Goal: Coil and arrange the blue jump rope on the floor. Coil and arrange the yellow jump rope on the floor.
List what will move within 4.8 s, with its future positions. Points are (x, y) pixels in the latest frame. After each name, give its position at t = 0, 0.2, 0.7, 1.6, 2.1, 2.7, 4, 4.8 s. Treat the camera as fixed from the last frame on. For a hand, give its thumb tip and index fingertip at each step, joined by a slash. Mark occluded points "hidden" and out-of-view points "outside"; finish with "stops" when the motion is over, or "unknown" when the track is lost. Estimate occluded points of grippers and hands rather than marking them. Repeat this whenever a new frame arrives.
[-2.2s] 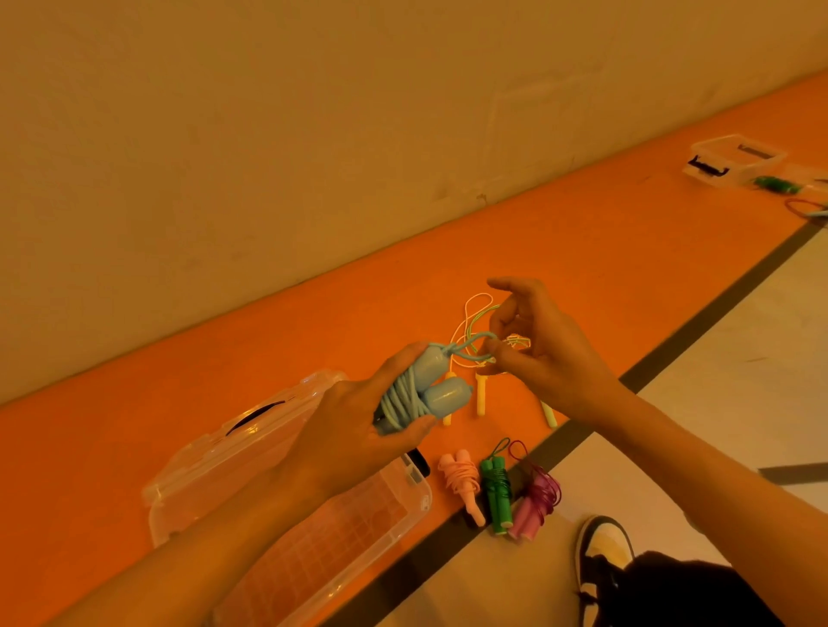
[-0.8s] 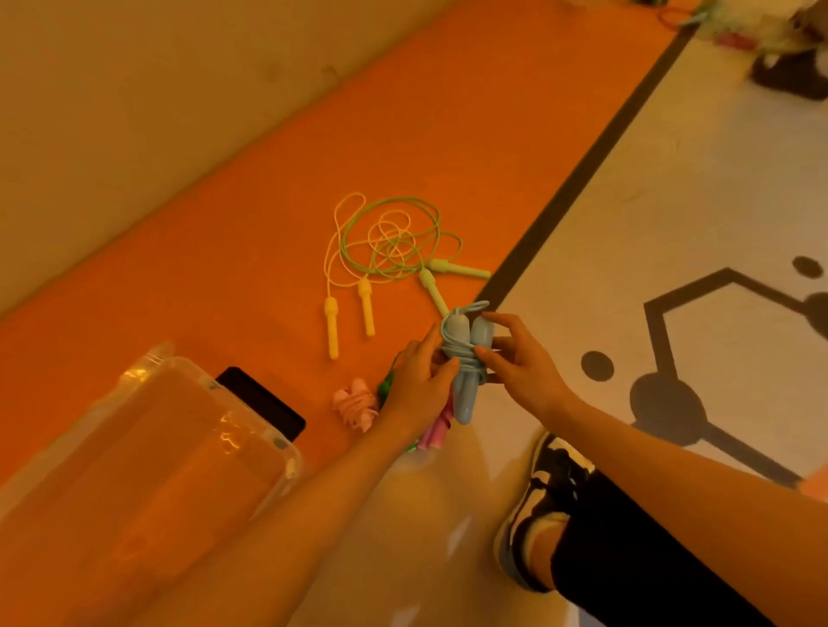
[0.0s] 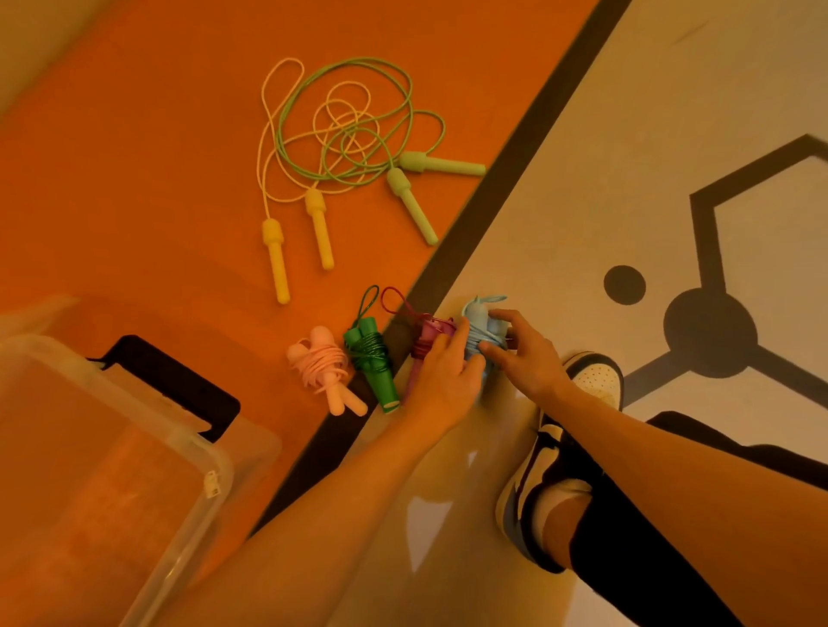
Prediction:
yellow jump rope: (310, 197) (310, 197) (310, 197) (310, 197) (305, 215) (310, 219) (108, 277) outside
left hand: (478, 351)/(462, 317) (480, 349)/(460, 315) (421, 308)/(393, 261) (252, 214)/(208, 209) (289, 213)/(258, 203) (290, 216)/(267, 201) outside outside
right hand: (479, 343)/(487, 314) (479, 345)/(492, 311) (466, 308)/(489, 258) (308, 208)/(325, 174) (293, 201)/(303, 174) (308, 209)/(314, 182) outside outside

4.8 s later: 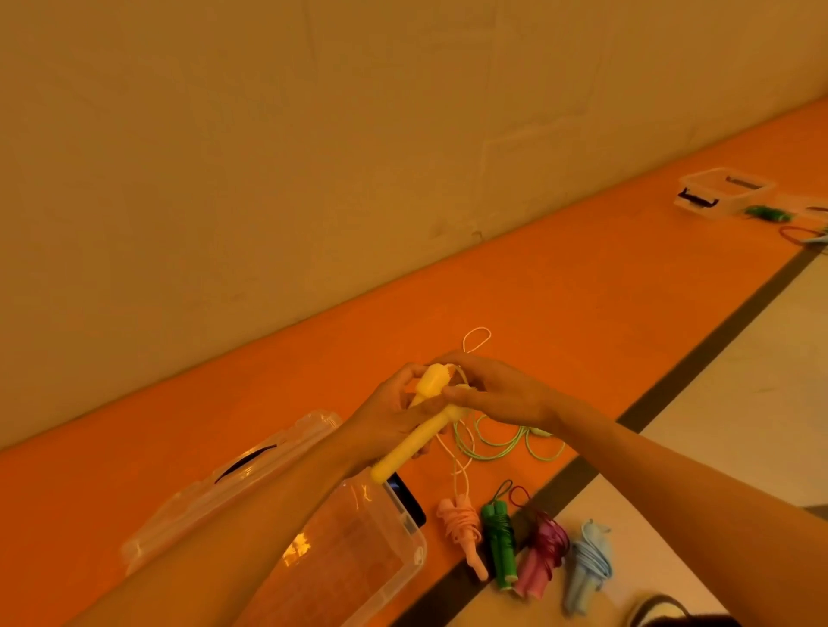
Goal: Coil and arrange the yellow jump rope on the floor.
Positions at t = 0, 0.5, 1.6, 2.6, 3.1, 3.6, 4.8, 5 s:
yellow jump rope: (430, 408) (425, 396) (359, 365) (374, 421) (390, 396) (367, 383) (318, 337) (298, 321)
left hand: (451, 395)/(445, 375) (450, 412)/(427, 373) (363, 388)/(354, 336) (392, 443)/(375, 375) (402, 426)/(384, 351) (374, 416)/(356, 356) (334, 354)/(317, 347) (310, 328)/(305, 334)
right hand: (437, 385)/(425, 370) (434, 372)/(430, 362) (454, 287)/(416, 250) (364, 395)/(369, 393) (392, 367)/(389, 365) (439, 343)/(435, 358) (467, 340)/(462, 365) (452, 355)/(443, 381)

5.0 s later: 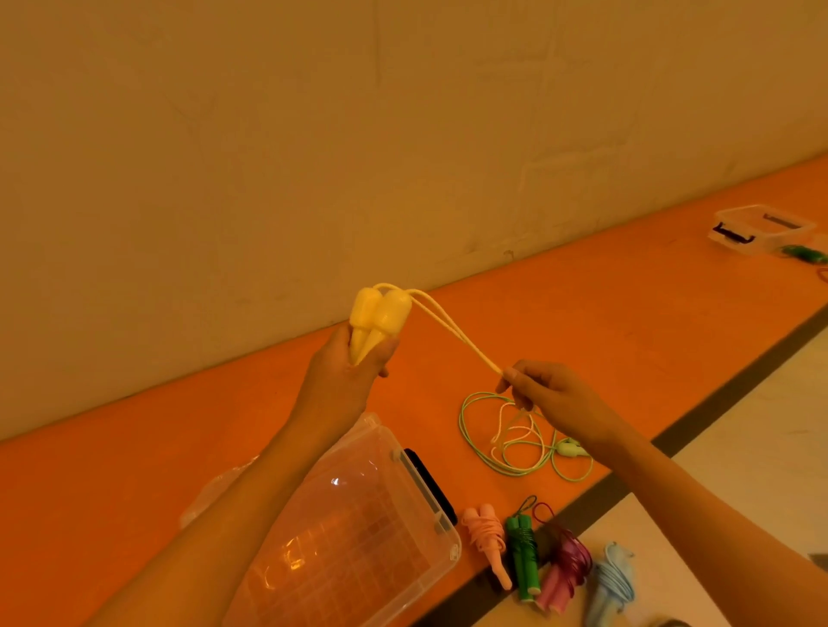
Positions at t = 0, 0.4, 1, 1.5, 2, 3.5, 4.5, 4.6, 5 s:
yellow jump rope: (375, 326) (395, 343) (375, 343) (442, 403) (499, 467) (459, 455) (373, 383) (389, 395) (489, 473)
left hand: (391, 333)/(384, 338) (408, 344)/(416, 356) (395, 346)/(368, 349) (463, 415)/(436, 414) (507, 499)/(492, 427) (479, 494)/(474, 407) (388, 389)/(366, 355) (405, 403)/(378, 364) (502, 498)/(468, 428)
right hand: (510, 368)/(499, 391) (424, 454)/(424, 468) (491, 403)/(494, 414) (517, 372)/(516, 369) (499, 394)/(501, 391) (565, 386)/(557, 394) (506, 410)/(496, 401) (513, 400)/(510, 387) (489, 354)/(500, 353)

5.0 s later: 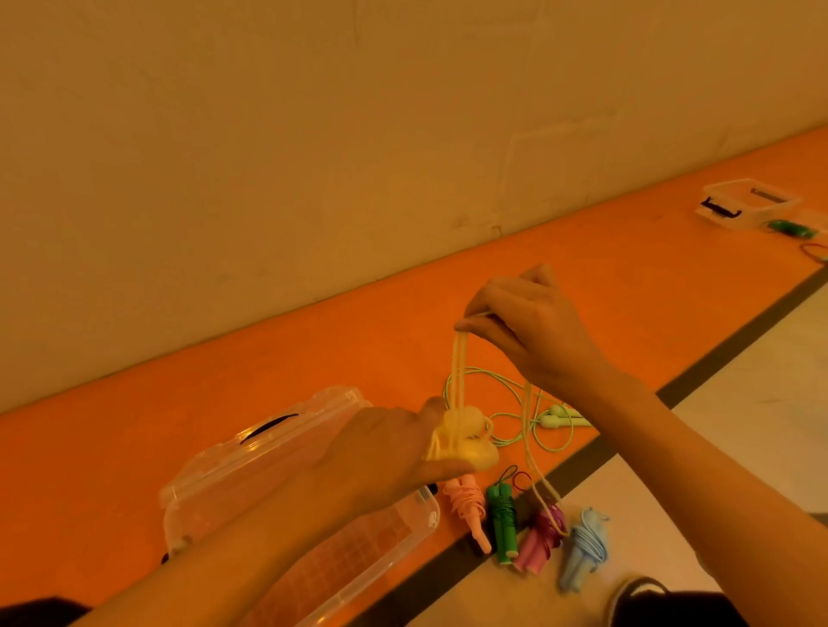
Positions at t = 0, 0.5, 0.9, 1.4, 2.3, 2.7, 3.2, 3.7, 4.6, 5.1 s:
yellow jump rope: (458, 440) (484, 476) (487, 489) (442, 442) (458, 461) (414, 376) (316, 298) (322, 312) (461, 435) (478, 462)
left hand: (472, 464)/(442, 397) (496, 508)/(518, 410) (495, 522)/(515, 425) (450, 473)/(457, 382) (466, 492)/(477, 405) (430, 407)/(419, 334) (327, 292)/(316, 300) (339, 308)/(315, 308) (475, 452)/(459, 382) (484, 497)/(497, 386)
right hand: (457, 320)/(470, 320) (442, 349)/(454, 349) (426, 343)/(437, 346) (496, 340)/(494, 347) (516, 319)/(512, 322) (520, 345)/(511, 356) (453, 401)/(444, 402) (462, 368)/(454, 357) (463, 338)/(461, 347) (485, 359)/(487, 366)

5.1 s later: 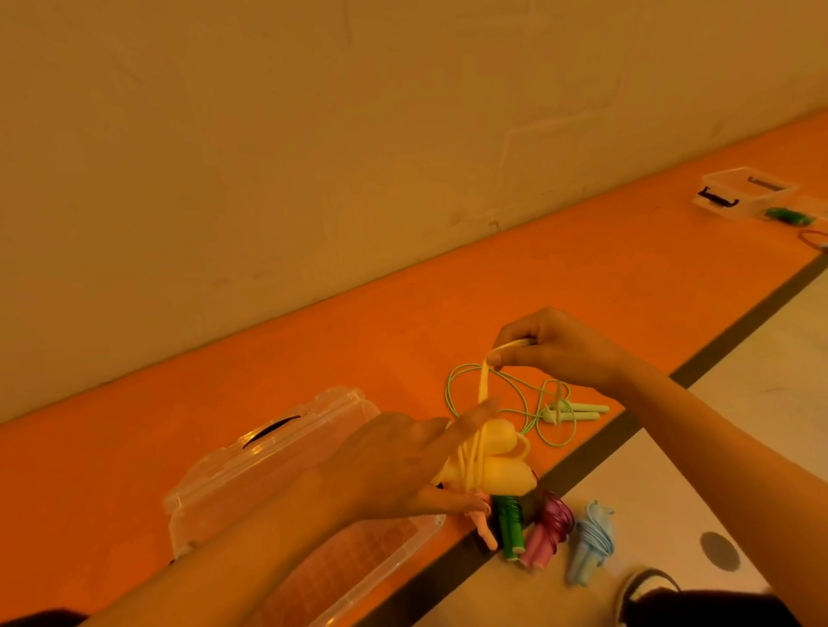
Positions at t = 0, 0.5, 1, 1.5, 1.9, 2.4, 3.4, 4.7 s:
yellow jump rope: (484, 462) (494, 474) (481, 456) (452, 433) (471, 474) (422, 375) (430, 407) (474, 460)
left hand: (491, 497)/(501, 384) (503, 514)/(529, 419) (490, 496)/(516, 399) (460, 471)/(477, 371) (466, 505)/(494, 408) (447, 398)/(428, 333) (448, 434)/(434, 358) (489, 499)/(511, 412)
right hand: (487, 357)/(490, 364) (460, 353)/(467, 370) (455, 337)/(460, 356) (513, 344)/(511, 357) (524, 343)/(523, 349) (528, 382)/(519, 381) (446, 352)/(450, 360) (459, 331)/(463, 344)

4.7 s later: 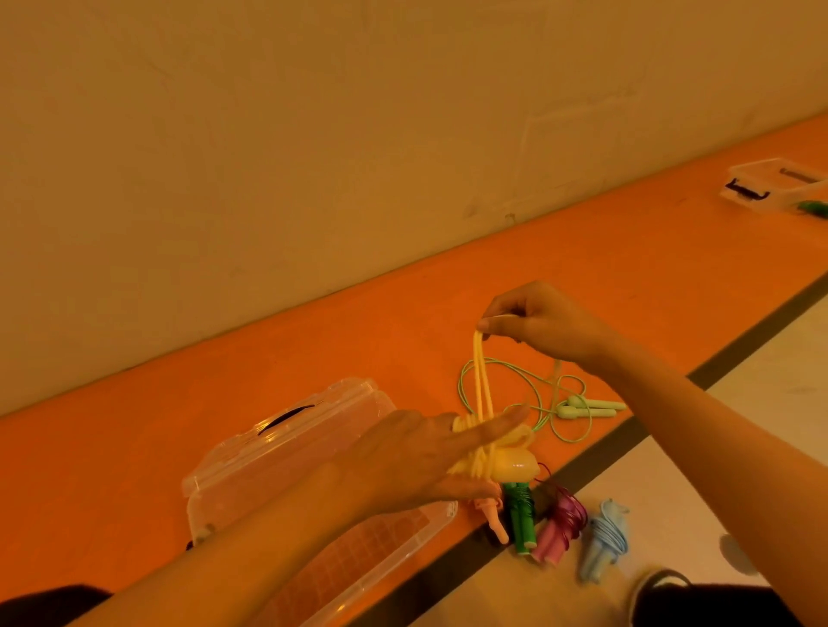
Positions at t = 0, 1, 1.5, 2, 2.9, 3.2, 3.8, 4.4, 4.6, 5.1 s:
yellow jump rope: (489, 452) (478, 462) (456, 451) (472, 475) (375, 341) (381, 357) (485, 437) (452, 420) (474, 466) (473, 466)
left hand: (504, 492)/(528, 404) (482, 482)/(489, 405) (456, 476)/(469, 396) (470, 501)/(486, 424) (389, 349)/(363, 322) (393, 361)/(369, 336) (503, 458)/(492, 408) (460, 441)/(467, 364) (484, 481)/(509, 406) (479, 487)/(494, 410)
right hand: (475, 322)/(479, 335) (466, 346)/(482, 354) (534, 318)/(527, 328) (490, 348)/(485, 353) (480, 445)/(487, 450) (435, 477)/(450, 479) (446, 332)/(472, 352) (511, 337)/(513, 353) (476, 328)/(476, 338) (451, 337)/(449, 347)

